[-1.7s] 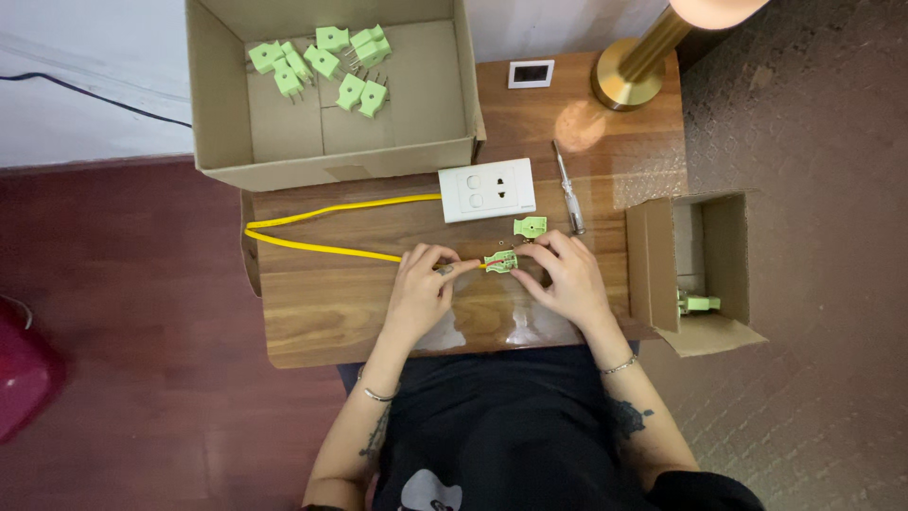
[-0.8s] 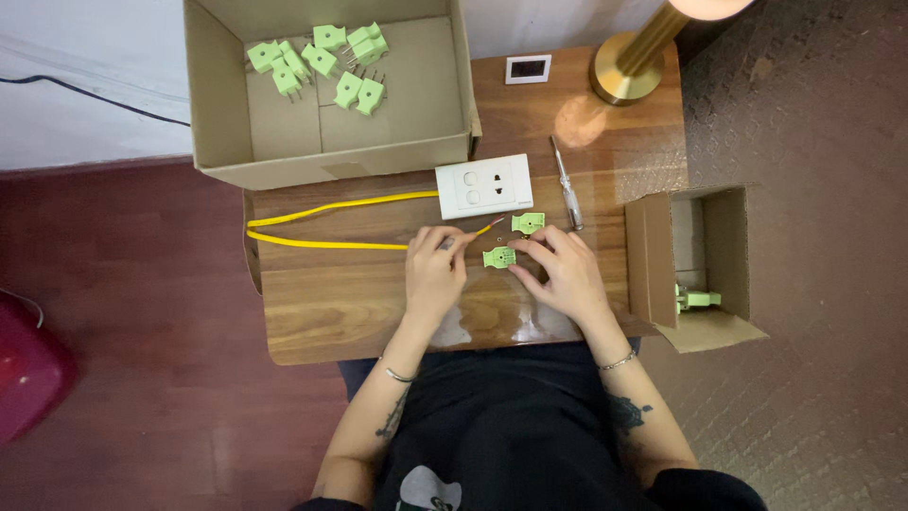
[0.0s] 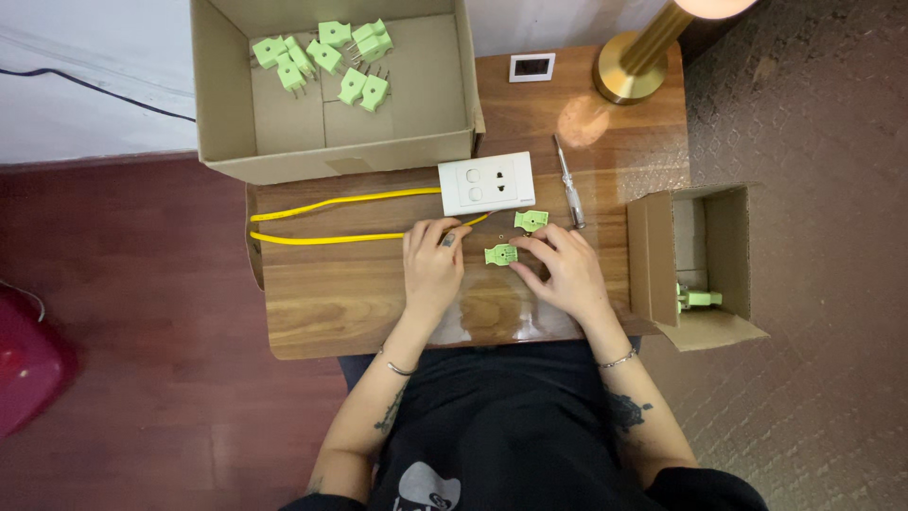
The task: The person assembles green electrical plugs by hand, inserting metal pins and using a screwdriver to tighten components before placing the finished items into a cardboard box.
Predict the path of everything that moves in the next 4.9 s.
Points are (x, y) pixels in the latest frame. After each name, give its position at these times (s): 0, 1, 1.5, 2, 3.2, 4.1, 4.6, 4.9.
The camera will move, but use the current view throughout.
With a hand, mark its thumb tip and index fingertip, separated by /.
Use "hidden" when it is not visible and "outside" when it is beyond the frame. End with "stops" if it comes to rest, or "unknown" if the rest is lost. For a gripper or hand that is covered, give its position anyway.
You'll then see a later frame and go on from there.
metal plug pin: hidden hidden (528, 247) (528, 246) (513, 257) (512, 259) (519, 256) (520, 257)
left hand: (456, 241)/(469, 232) (485, 256)/(491, 246) (501, 268)/(497, 245) stops
right hand: (513, 264)/(514, 244) (513, 265)/(513, 242) (538, 254)/(535, 249) (536, 251)/(537, 250) (520, 257)/(517, 258) (530, 261)/(517, 265) (544, 244)/(545, 240) (539, 245)/(541, 244)

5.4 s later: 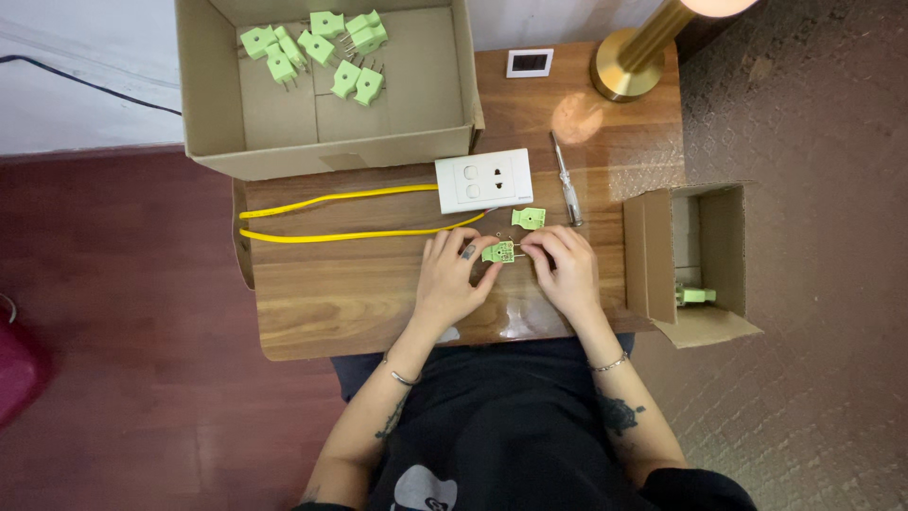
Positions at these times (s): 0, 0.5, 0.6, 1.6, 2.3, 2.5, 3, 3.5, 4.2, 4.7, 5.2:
right hand: (524, 244)/(523, 245) (523, 246)/(520, 249) (524, 246)/(519, 249) (514, 254)/(509, 252) (514, 254)/(510, 251) (512, 255)/(508, 251) (545, 235)/(538, 226) (532, 235)/(529, 221) (536, 231)/(538, 213) (533, 239)/(541, 216) (530, 243)/(538, 219)

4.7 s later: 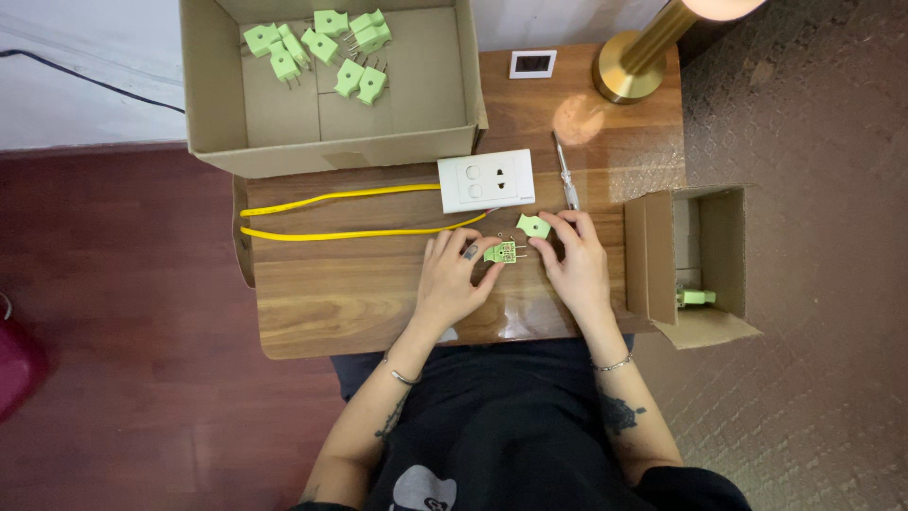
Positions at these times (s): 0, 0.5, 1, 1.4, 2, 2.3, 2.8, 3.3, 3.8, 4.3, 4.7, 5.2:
green plug cover shell: (533, 227) (532, 231) (523, 248) (512, 251) (502, 252) (501, 252) (504, 256) (504, 257) hidden hidden hidden hidden
left hand: (500, 267)/(498, 244) (499, 266)/(499, 243) (497, 268)/(498, 243) (494, 270)/(496, 236) (494, 270)/(498, 236) (494, 270)/(499, 237) (499, 265)/(493, 252) (501, 268)/(497, 258) (501, 268)/(497, 254) (494, 268)/(494, 256) (479, 253)/(498, 239) (480, 253)/(493, 243)
right hand: (533, 240)/(542, 216) (531, 244)/(539, 219) (518, 261)/(526, 237) (513, 263)/(514, 238) (506, 265)/(504, 242) (504, 265)/(504, 242) (507, 266)/(505, 249) (510, 266)/(511, 254) (511, 266)/(512, 257) (506, 267)/(510, 246) stops

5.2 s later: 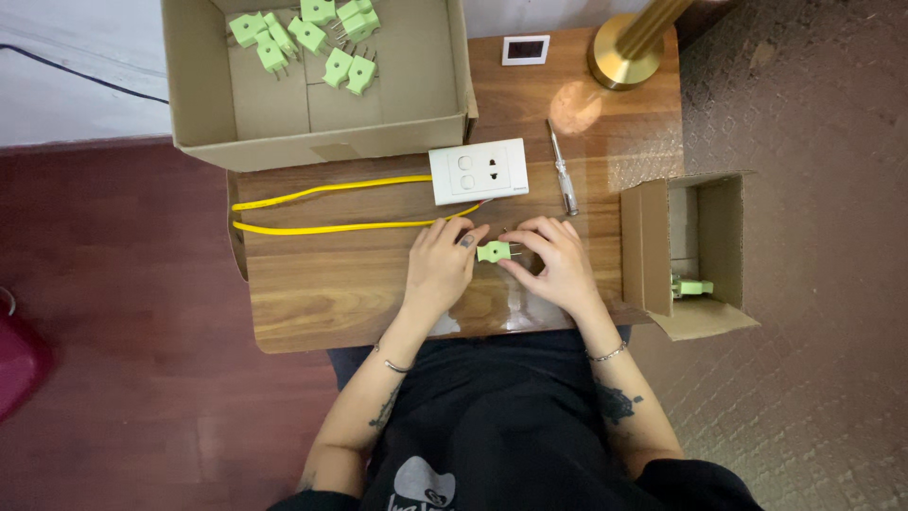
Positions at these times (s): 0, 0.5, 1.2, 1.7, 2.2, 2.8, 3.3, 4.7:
green plug base shell: (495, 251) (495, 246) (494, 246) (500, 244) (503, 245) (503, 244) (499, 247) (490, 233)
left hand: (474, 245)/(487, 234) (470, 241)/(474, 231) (472, 236)/(471, 234) (489, 251)/(487, 246) (493, 252)/(494, 246) (493, 256)/(494, 247) (486, 260)/(492, 252) (487, 248)/(484, 233)
right hand: (501, 261)/(502, 239) (502, 256)/(502, 236) (502, 256)/(504, 236) (502, 256)/(503, 236) (502, 256)/(504, 236) (503, 256)/(504, 236) (502, 260)/(502, 236) (623, 334)/(617, 326)

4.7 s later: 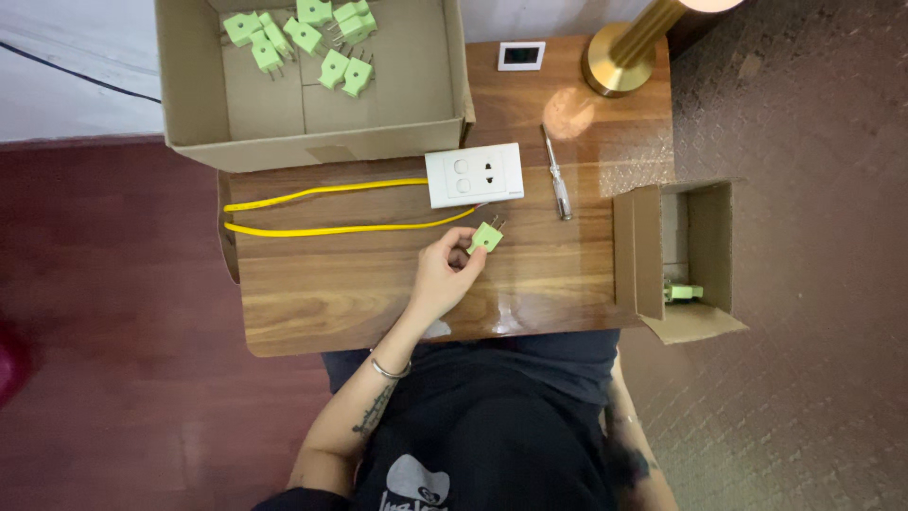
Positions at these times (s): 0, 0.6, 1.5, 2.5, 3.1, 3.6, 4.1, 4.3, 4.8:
right hand: (614, 338)/(608, 330) (616, 315)/(609, 308) (612, 320)/(604, 312) (507, 245)/(507, 238) (510, 227)/(508, 227) (498, 235)/(497, 237) (493, 237)/(492, 238) stops

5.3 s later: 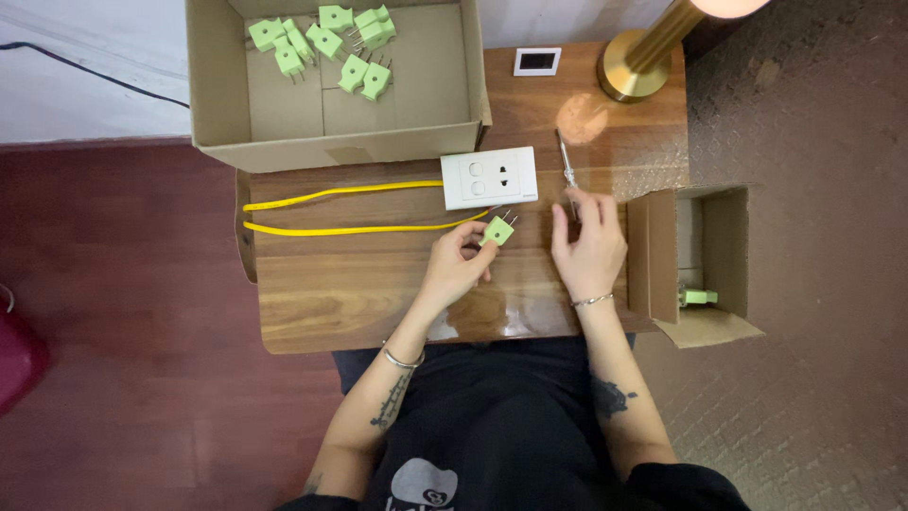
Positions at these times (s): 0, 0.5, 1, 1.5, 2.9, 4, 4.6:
clear-handled screwdriver: (570, 176) (571, 177) (577, 238) (539, 258) (533, 256) stops
right hand: (559, 208)/(567, 194) (569, 197)/(586, 199) (595, 250)/(600, 247) (551, 270)/(556, 266) (537, 263)/(542, 241) (538, 272)/(536, 247) (537, 264)/(543, 256)

